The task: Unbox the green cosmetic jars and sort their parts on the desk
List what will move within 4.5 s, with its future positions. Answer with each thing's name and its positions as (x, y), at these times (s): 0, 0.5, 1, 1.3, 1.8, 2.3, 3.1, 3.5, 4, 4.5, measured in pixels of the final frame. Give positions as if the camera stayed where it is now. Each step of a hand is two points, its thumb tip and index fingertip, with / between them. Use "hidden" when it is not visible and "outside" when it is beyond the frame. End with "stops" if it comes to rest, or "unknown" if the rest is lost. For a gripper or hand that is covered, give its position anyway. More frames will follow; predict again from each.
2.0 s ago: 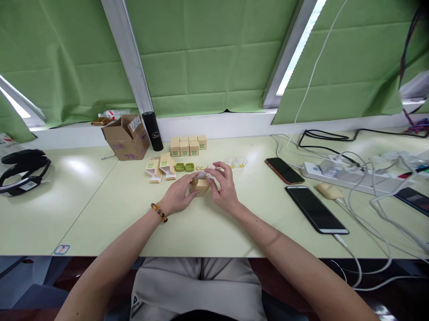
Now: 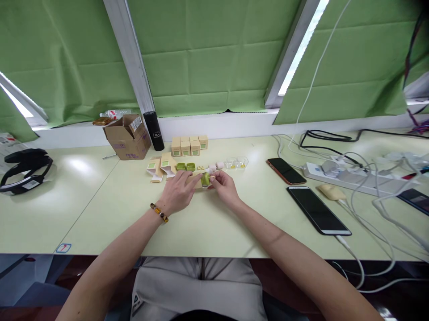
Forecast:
small tan paper box with green label: (196, 184) (181, 166) (181, 166) (184, 165) (208, 169) (202, 165) (209, 168) (207, 170) (208, 169) (213, 168)
green jar lid: (206, 179) (208, 180) (204, 186) stops
left hand: (193, 187)/(202, 174) (182, 172)/(177, 160) (175, 165)/(182, 166) (183, 168)/(190, 164) (197, 164)/(200, 160) (191, 168)/(197, 169) (201, 184)/(196, 163) (199, 184)/(198, 166) (198, 189)/(199, 167) (196, 184)/(204, 170)
right hand: (208, 177)/(211, 180) (210, 176)/(213, 178) (209, 182)/(205, 184) (209, 180)/(205, 175) (214, 172)/(208, 171) (216, 173)/(209, 170) (212, 177)/(208, 173) (210, 178)/(207, 170) (214, 171)/(210, 172) (219, 168)/(210, 173)

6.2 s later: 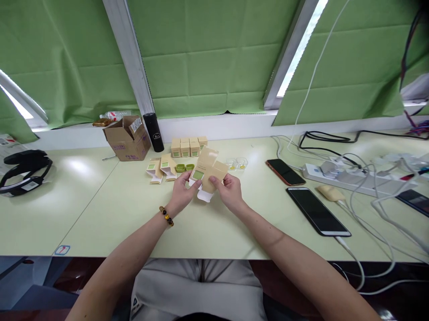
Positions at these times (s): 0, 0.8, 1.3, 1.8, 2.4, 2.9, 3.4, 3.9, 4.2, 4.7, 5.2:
small tan paper box with green label: (208, 173) (206, 181) (152, 143) (164, 189) (168, 193) (169, 191) (165, 185) stops
green jar lid: (205, 189) (205, 189) (205, 189) (205, 189) (205, 189) (205, 189) (207, 187) (198, 174) (201, 174) (204, 174) (207, 171)
clear plastic jar body: (205, 194) (205, 194) (205, 194) (205, 194) (205, 194) (205, 194) (206, 194) (204, 176) (206, 178) (210, 178) (213, 175)
left hand: (201, 180)/(199, 175) (189, 181)/(194, 182) (154, 152)/(150, 152) (161, 190)/(152, 185) (162, 192)/(157, 191) (163, 183)/(158, 184) (202, 195)/(209, 179) (198, 176)/(193, 168) (200, 177)/(193, 171) (195, 177)/(193, 170) (195, 181)/(198, 171)

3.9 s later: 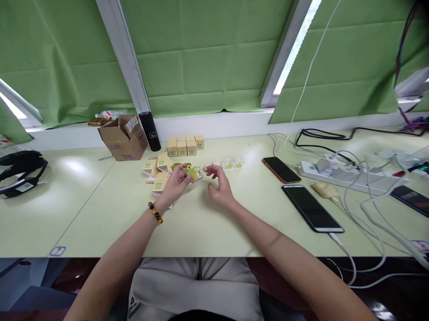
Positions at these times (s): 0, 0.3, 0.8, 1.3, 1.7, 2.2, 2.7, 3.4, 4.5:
green jar lid: (192, 173) (196, 173) (198, 173) (202, 170) (199, 177) (198, 178) (197, 181) (182, 174) (184, 174)
clear plastic jar body: (198, 176) (201, 177) (205, 177) (208, 174) (206, 181) (203, 182) (202, 184) (225, 162) (240, 174)
left hand: (194, 175)/(189, 168) (196, 176)/(189, 170) (191, 176)/(189, 169) (191, 180)/(194, 170) (195, 181)/(194, 167) (196, 179)/(196, 170) (192, 175)/(192, 176) (179, 168)/(179, 173) (181, 169)/(180, 173)
right hand: (209, 186)/(207, 169) (198, 189)/(200, 174) (201, 184)/(209, 170) (214, 172)/(208, 169) (209, 174)/(202, 175) (202, 187)/(205, 173) (201, 187)/(199, 175) (220, 167)/(226, 159) (237, 174)/(246, 168)

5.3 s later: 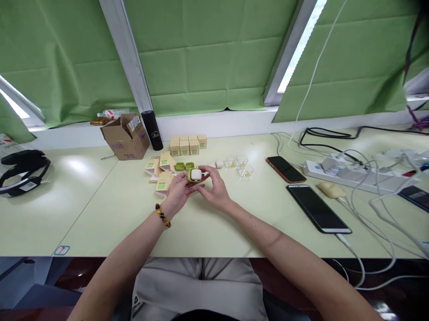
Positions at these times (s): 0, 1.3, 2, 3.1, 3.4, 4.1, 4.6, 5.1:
green jar lid: (190, 176) (197, 175) (204, 176) (204, 176) (205, 179) (203, 179) (209, 173) (199, 189)
white egg-shaped sponge: (196, 175) (199, 181) (201, 180) (201, 181) (202, 181) (197, 178) (182, 166) (185, 167)
left hand: (195, 175)/(195, 173) (199, 177)/(194, 171) (198, 175)/(197, 170) (198, 184)/(204, 172) (199, 185)/(206, 174) (198, 183)/(200, 174) (183, 167)/(183, 163) (182, 167)/(189, 167)
right hand: (194, 186)/(198, 169) (203, 185)/(204, 168) (199, 185)/(204, 173) (204, 180)/(200, 170) (204, 181)/(199, 172) (200, 185)/(198, 172) (207, 179)/(208, 168) (202, 193)/(201, 182)

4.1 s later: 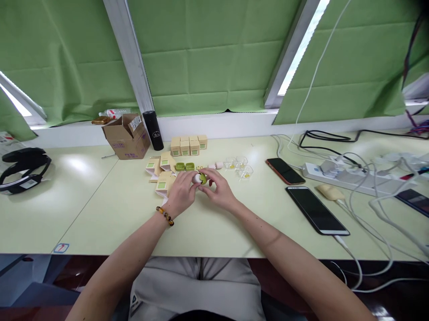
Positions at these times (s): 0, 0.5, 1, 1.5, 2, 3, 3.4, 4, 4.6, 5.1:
green jar lid: (203, 179) (208, 173) (199, 188) (199, 189) (199, 189) (199, 189) (199, 189) (199, 189) (199, 189) (201, 180)
white egg-shaped sponge: (197, 178) (182, 166) (185, 167) (203, 177) (220, 165) (219, 170) hidden hidden hidden hidden
left hand: (197, 182)/(200, 174) (183, 167)/(183, 163) (182, 167)/(189, 166) (202, 181)/(201, 173) (194, 177)/(192, 170) (191, 179)/(194, 174) (191, 179)/(194, 174) (191, 179)/(194, 174) (189, 178)/(192, 172) (189, 179)/(191, 171)
right hand: (199, 185)/(197, 172) (206, 179)/(208, 168) (202, 193)/(201, 182) (204, 183)/(201, 171) (223, 164)/(215, 166) (224, 174)/(220, 169) (217, 177)/(214, 167) (210, 177)/(211, 163) (205, 189)/(201, 174) (201, 187)/(201, 176)

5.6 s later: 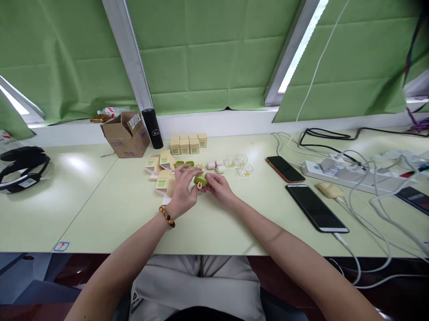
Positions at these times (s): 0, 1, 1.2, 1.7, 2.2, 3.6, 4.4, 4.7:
small gold ring handle: (199, 185) (196, 173) (197, 175) (196, 176) hidden hidden hidden hidden
left hand: (195, 185)/(203, 173) (200, 175)/(199, 174) (199, 178)/(198, 174) (199, 178)/(197, 177) (201, 179)/(197, 180) (200, 182)/(201, 174) stops
right hand: (207, 174)/(203, 182) (201, 182)/(208, 172) (201, 181)/(205, 169) (201, 181)/(203, 168) (202, 183)/(202, 169) (209, 178)/(203, 177) (209, 180)/(205, 184) (208, 181)/(205, 184)

